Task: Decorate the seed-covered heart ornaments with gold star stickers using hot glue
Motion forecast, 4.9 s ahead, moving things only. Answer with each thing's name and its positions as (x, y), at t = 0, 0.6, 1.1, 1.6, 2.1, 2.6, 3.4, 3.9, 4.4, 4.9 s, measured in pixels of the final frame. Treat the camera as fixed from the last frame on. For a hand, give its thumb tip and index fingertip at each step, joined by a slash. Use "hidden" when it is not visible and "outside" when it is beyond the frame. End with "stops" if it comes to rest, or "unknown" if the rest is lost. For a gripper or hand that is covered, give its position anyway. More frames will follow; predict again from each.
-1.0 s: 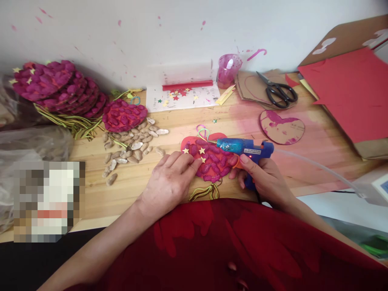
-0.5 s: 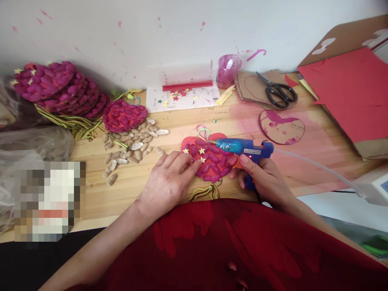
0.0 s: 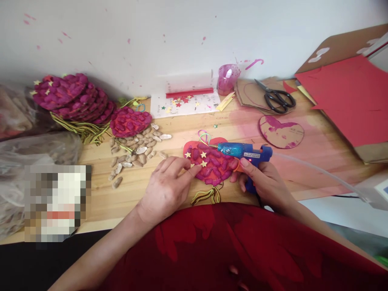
blue hot glue gun: (247, 153) (249, 152) (249, 152) (250, 152) (249, 153) (249, 151) (254, 150) (264, 149) (263, 154) (260, 152)
magenta seed-covered heart with gold stars: (212, 166) (213, 166) (213, 166) (213, 166) (213, 167) (214, 160) (217, 152) (221, 148) (53, 78) (55, 80)
left hand: (187, 174)/(200, 167) (186, 176)/(205, 165) (187, 175)/(205, 167) (186, 177)/(205, 168) (188, 178)/(187, 167) (205, 177)/(192, 157) (212, 168)/(200, 152) (221, 162)/(206, 154) (67, 107)/(57, 108) (22, 80)/(36, 87)
right hand: (238, 158)/(236, 173) (240, 158)/(236, 169) (241, 159)/(236, 170) (241, 158)/(238, 171) (241, 159)/(237, 171) (243, 157)/(237, 168) (249, 154)/(239, 162) (257, 155)/(242, 162) (251, 162)/(247, 164) (248, 160)/(246, 163)

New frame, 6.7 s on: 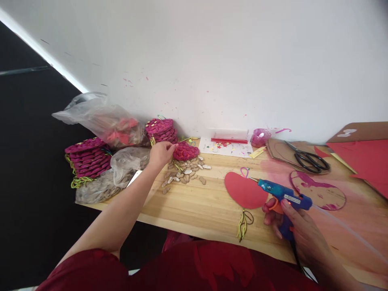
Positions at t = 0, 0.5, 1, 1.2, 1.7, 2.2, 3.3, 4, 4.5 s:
blue hot glue gun: (286, 196) (286, 195) (285, 195) (286, 195) (289, 195) (301, 182) (289, 188) (294, 192) (296, 193)
red and magenta seed-covered heart: (186, 151) (185, 151) (188, 150) (187, 149) (184, 147) (244, 187) (233, 196) (237, 200) (237, 198)
left hand: (174, 145)/(173, 146) (177, 149)/(171, 144) (182, 149)/(176, 153) unknown
right hand: (278, 198)/(270, 208) (279, 198)/(270, 206) (280, 198)/(271, 205) (279, 198)/(270, 206) (283, 198)/(273, 203) (297, 177)/(285, 185) (286, 186)/(277, 189) (291, 190)/(280, 198) (291, 189)/(281, 196)

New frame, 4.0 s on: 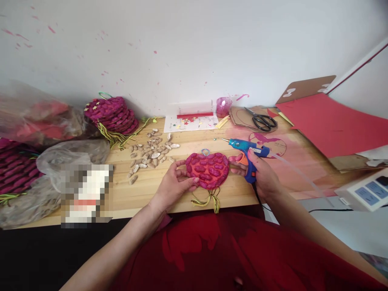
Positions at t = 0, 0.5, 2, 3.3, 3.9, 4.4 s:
left hand: (201, 179)/(188, 163) (195, 186)/(186, 159) (170, 146)/(175, 144) (181, 117)/(184, 120) (191, 121)/(190, 124) (189, 117)/(190, 120)
right hand: (247, 148)/(240, 158) (248, 148)/(241, 156) (249, 142)/(242, 150) (246, 143)/(240, 152) stops

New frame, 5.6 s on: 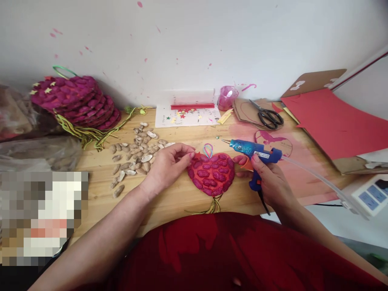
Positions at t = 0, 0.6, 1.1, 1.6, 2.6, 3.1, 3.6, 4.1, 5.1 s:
blue hot glue gun: (258, 152) (227, 159) (225, 159) (225, 159) (224, 160) (235, 153) stops
red star sticker: (198, 156) (192, 151) (192, 152) (192, 153) (194, 154) (194, 153) (196, 153) (189, 151) (191, 153)
left hand: (197, 155)/(195, 156) (190, 151)/(188, 152) (190, 151)/(189, 153) (190, 151)/(189, 154) (187, 155)/(191, 155) (188, 153)/(191, 154) (189, 154)/(193, 154) (184, 152)/(186, 153) (189, 153)/(187, 154)
right hand: (251, 154)/(241, 158) (219, 166)/(218, 173) (217, 167)/(217, 174) (217, 167)/(216, 174) (216, 167)/(217, 174) (228, 157)/(226, 168) stops

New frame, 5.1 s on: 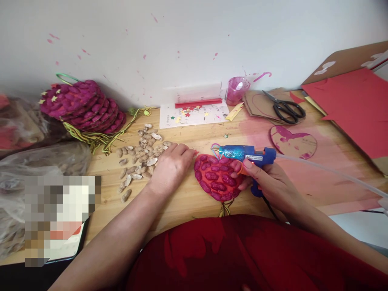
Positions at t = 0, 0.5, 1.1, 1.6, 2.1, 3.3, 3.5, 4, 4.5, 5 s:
red star sticker: (198, 154) (203, 156) (205, 157) (206, 157) (207, 157) (205, 158) stops
left hand: (195, 155)/(193, 156) (200, 159)/(203, 157) (201, 165)/(204, 160) (200, 165)/(207, 158) (202, 166)/(207, 161) (199, 166)/(206, 161) (195, 164)/(206, 157) (195, 166)/(202, 169) (193, 167)/(201, 170) (194, 167)/(200, 174)

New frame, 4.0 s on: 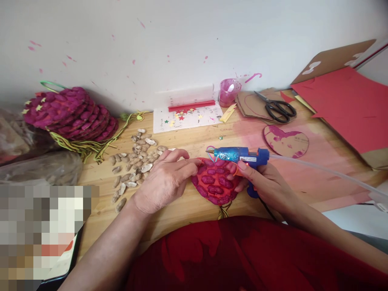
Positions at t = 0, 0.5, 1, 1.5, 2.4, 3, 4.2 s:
blue hot glue gun: (244, 156) (244, 156) (243, 156) (243, 156) (264, 147) (261, 147) (259, 147)
left hand: (191, 171)/(198, 173) (189, 171)/(197, 174) (190, 172)/(196, 178) (188, 168)/(197, 174) (163, 129)/(171, 128) (169, 128)/(171, 128) (167, 129)/(170, 131)
right hand: (234, 162)/(234, 174) (235, 161)/(233, 176) (235, 161)/(233, 175) (235, 160)/(234, 175) (256, 150)/(246, 165) (254, 149)/(246, 167) (251, 149)/(245, 166)

